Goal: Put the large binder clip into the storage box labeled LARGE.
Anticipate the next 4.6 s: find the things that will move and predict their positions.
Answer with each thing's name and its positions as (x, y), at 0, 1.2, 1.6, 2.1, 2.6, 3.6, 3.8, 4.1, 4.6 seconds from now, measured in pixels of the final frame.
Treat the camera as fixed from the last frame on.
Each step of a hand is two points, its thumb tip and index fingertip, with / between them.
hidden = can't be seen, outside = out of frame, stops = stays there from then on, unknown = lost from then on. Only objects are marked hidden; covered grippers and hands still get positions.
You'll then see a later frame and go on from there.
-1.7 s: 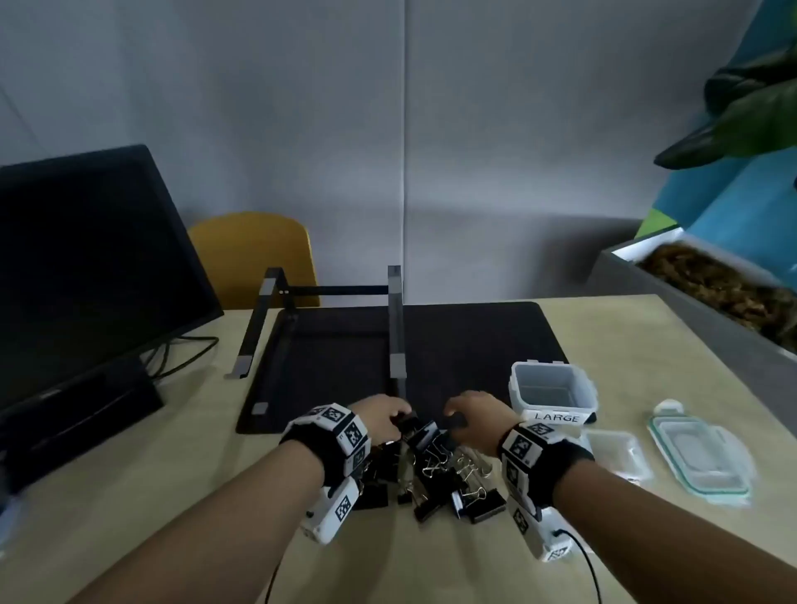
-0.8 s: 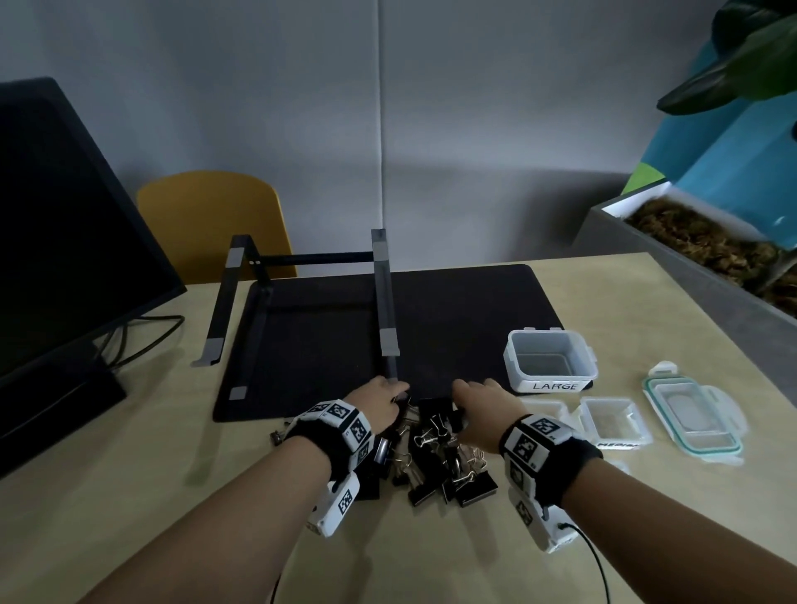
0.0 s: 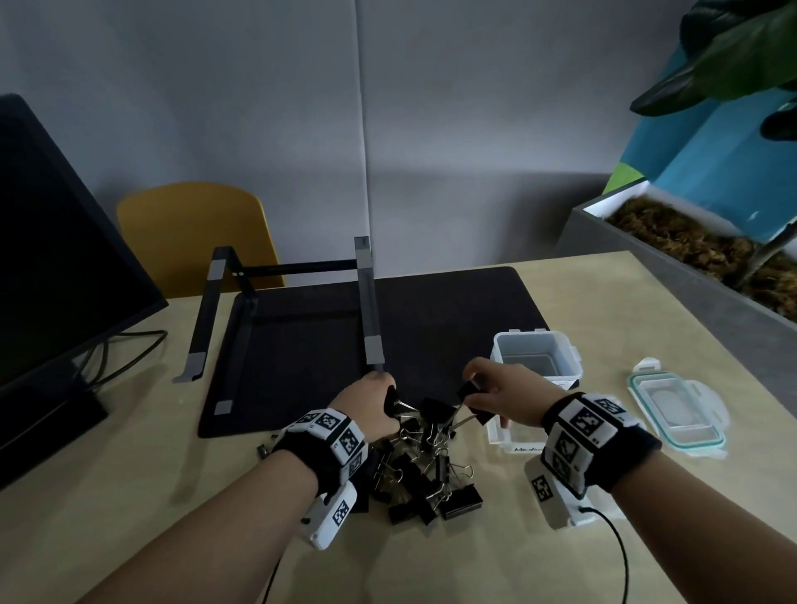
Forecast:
large black binder clip: (476, 401) (545, 352) (550, 362) stops
large black binder clip: (394, 402) (482, 348) (490, 341) (510, 356) (514, 371) stops
left hand: (394, 418)/(393, 398) (499, 364)/(485, 328) (508, 353)/(501, 323) (523, 367)/(519, 345) (520, 368)/(514, 367) (479, 374)/(478, 360) (452, 399)/(451, 384) (413, 433)/(416, 403) (387, 472)/(387, 425)
right hand: (465, 397)/(468, 383) (553, 350)/(553, 349) (561, 338)/(554, 332) (572, 358)/(545, 331) (568, 355)/(548, 330) (560, 359)/(551, 344) (533, 385)/(524, 375) (480, 410)/(469, 398) (461, 429)/(439, 409)

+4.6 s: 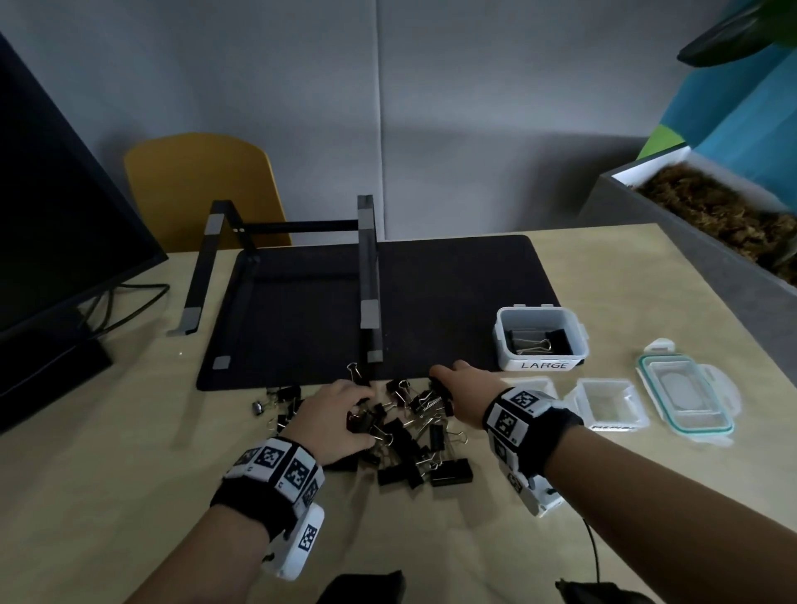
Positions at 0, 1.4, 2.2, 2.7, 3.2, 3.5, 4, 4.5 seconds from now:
large black binder clip: (360, 421) (381, 399) (397, 384) (460, 339) (498, 327) (506, 331) (514, 337) (514, 342)
large black binder clip: (441, 389) (447, 376) (462, 363) (546, 316) (564, 334) stops
left hand: (376, 436)/(380, 390) (393, 413)/(387, 382) (412, 399)/(399, 364) (479, 352)/(462, 311) (516, 343)/(504, 307) (525, 344)/(521, 312) (525, 343)/(523, 339) (521, 349)/(518, 334)
right hand: (455, 398)/(435, 378) (452, 396)/(440, 354) (460, 371)/(458, 356) (540, 315)/(546, 306) (568, 322)/(564, 317) (565, 328)/(561, 316) (563, 336)/(555, 320) (565, 337)/(552, 323)

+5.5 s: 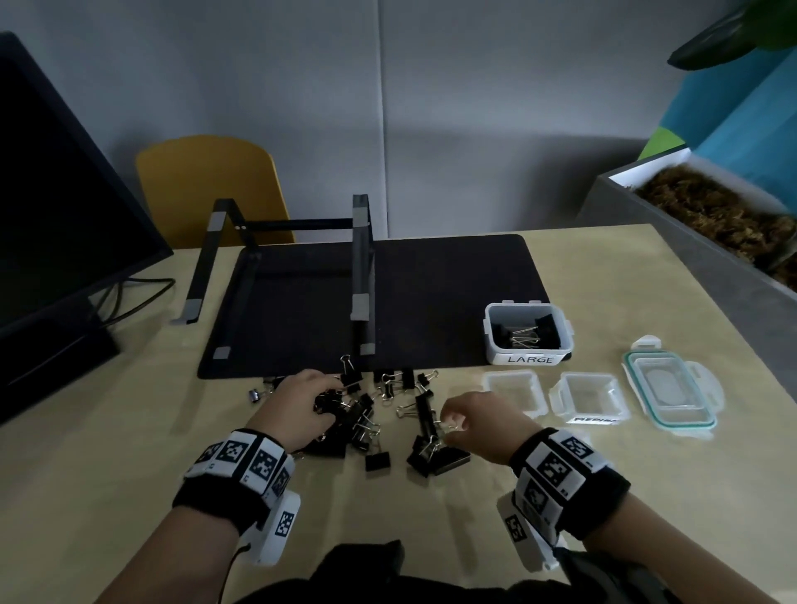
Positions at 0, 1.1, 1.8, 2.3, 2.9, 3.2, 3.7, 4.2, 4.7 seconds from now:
large black binder clip: hidden (329, 437) (329, 426) (325, 394) (412, 358) (449, 330) (485, 316) (508, 334) (502, 332)
large black binder clip: (448, 458) (425, 437) (419, 431) (435, 409) (517, 346) (563, 323) (554, 330) (555, 329) (546, 334)
left hand: (333, 413)/(346, 383) (328, 445)/(308, 442) (345, 430)/(312, 419) (346, 411)/(335, 385) (422, 361)/(423, 339) (466, 333)/(463, 322) (502, 324)/(497, 304) (518, 343)/(520, 324) (508, 337)/(510, 322)
right hand: (444, 431)/(440, 420) (405, 443)/(429, 420) (403, 443)/(419, 413) (419, 426)/(422, 389) (507, 359)/(515, 342) (556, 338)/(558, 319) (553, 342)/(550, 324) (552, 338)/(550, 320) (556, 326)/(541, 323)

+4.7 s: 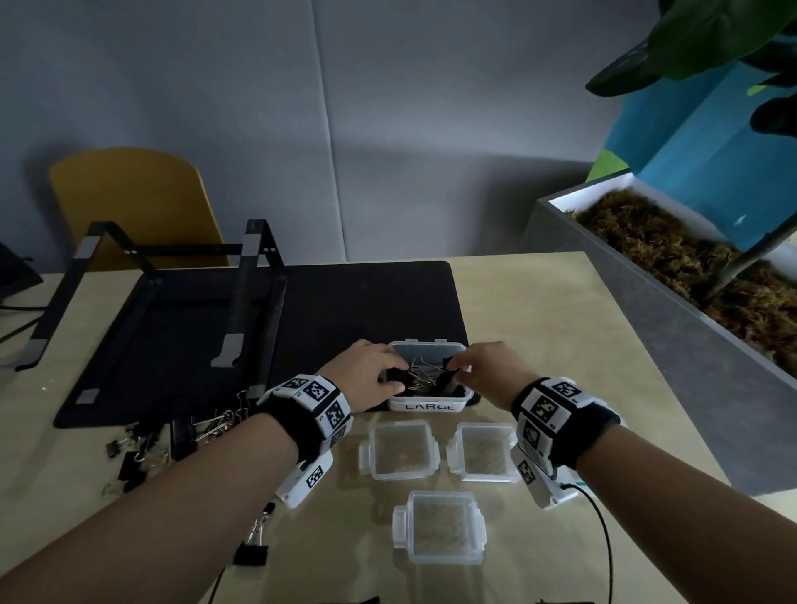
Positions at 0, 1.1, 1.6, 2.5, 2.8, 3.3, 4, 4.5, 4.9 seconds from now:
large black binder clip: (398, 376) (396, 373) (396, 374) (397, 373) (396, 373) (396, 372) (398, 370) (402, 372) (416, 376)
large black binder clip: (448, 377) (450, 372) (450, 367) (445, 380) (441, 382) (434, 386) hidden hidden hidden
left hand: (403, 382)/(411, 363) (398, 382)/(405, 359) (398, 384)/(406, 359) (399, 382)/(405, 356) (398, 380)/(403, 355) (398, 380)/(402, 354) (413, 379)/(410, 359) (412, 385)/(409, 360) (403, 394)/(396, 348)
right hand: (456, 369)/(445, 364) (445, 375)/(444, 363) (443, 380)/(445, 357) (452, 371)/(441, 367) (451, 374)/(443, 371) (441, 384)/(439, 388) (426, 386)/(418, 388) (423, 392)/(419, 374) (432, 384)/(427, 361)

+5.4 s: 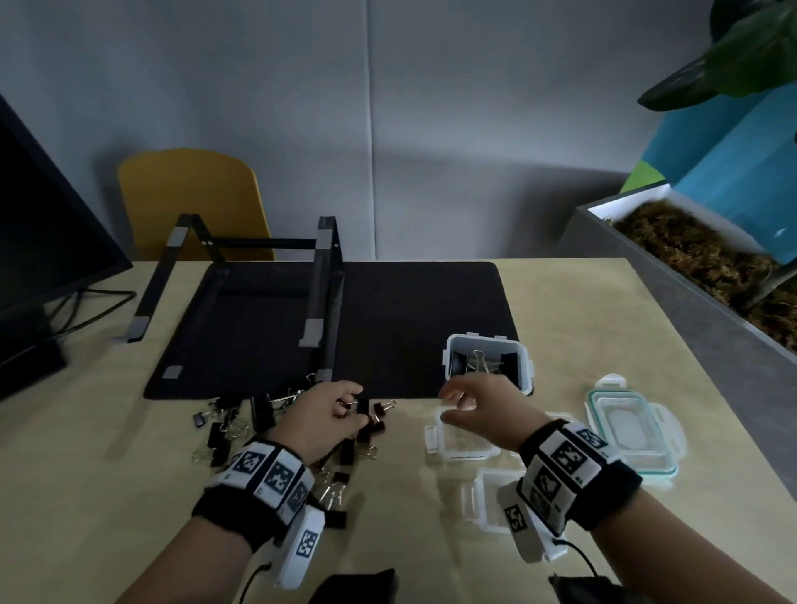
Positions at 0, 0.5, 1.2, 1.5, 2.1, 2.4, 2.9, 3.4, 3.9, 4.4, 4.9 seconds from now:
large black binder clip: (261, 412) (261, 412) (261, 412) (262, 412) (277, 415) (328, 393) (401, 368) (427, 361) (438, 353) (464, 351) (465, 363)
large black binder clip: hidden hidden (324, 444) (329, 442) (362, 422) (429, 386) (519, 356) (509, 369) (507, 374) stops
left hand: (366, 414)/(365, 385) (252, 456)/(263, 420) (242, 430)/(246, 405) (271, 425)/(263, 381) (288, 434)/(286, 398) (340, 415)/(339, 379) (419, 388)/(411, 352) (443, 377)/(431, 344) (458, 370)/(441, 335) (478, 366)/(467, 338) (486, 379)/(477, 346)
right hand: (441, 411)/(437, 396) (354, 460)/(354, 446) (293, 452)/(330, 415) (303, 453)/(333, 411) (340, 438)/(361, 408) (410, 395)/(421, 381) (507, 367)/(514, 349) (492, 373)/(510, 365) (507, 366)/(498, 367) (520, 365)/(508, 357) (523, 363)/(511, 366)

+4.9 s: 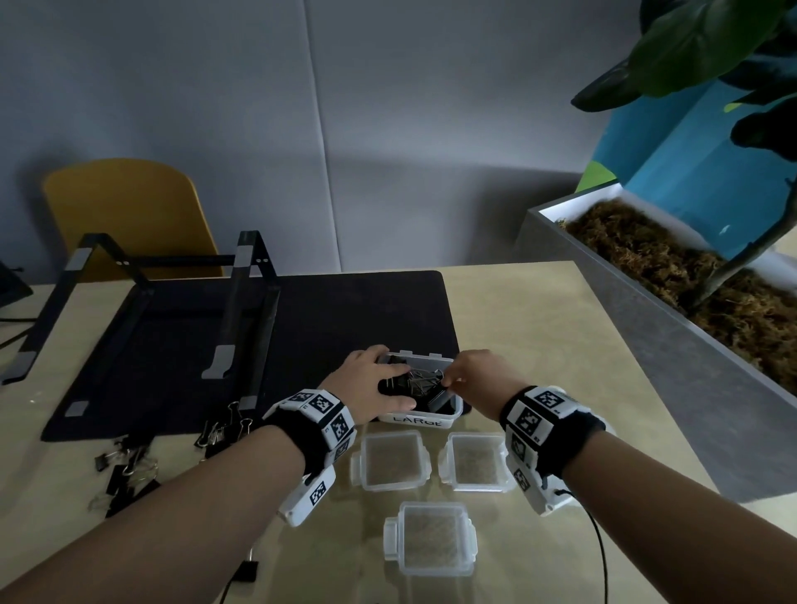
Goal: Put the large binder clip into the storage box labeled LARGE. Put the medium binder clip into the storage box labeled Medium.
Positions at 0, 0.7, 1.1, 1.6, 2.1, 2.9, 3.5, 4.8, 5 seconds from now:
medium black binder clip: hidden hidden hidden hidden hidden (289, 455) (309, 459) (393, 444) (393, 452)
left hand: (415, 401)/(410, 364) (416, 396)/(409, 356) (412, 400)/(407, 359) (392, 375)/(393, 349) (382, 385)/(384, 350) (299, 484)/(300, 432) (312, 475)/(319, 445) (383, 460)/(391, 434) (385, 463)/(389, 447)
right hand: (454, 382)/(444, 385) (439, 391)/(439, 391) (444, 387)/(435, 375) (450, 382)/(452, 379) (466, 389)/(460, 373) (465, 453)/(466, 418) (463, 464)/(464, 425) (411, 473)/(414, 454) (404, 476)/(409, 471)

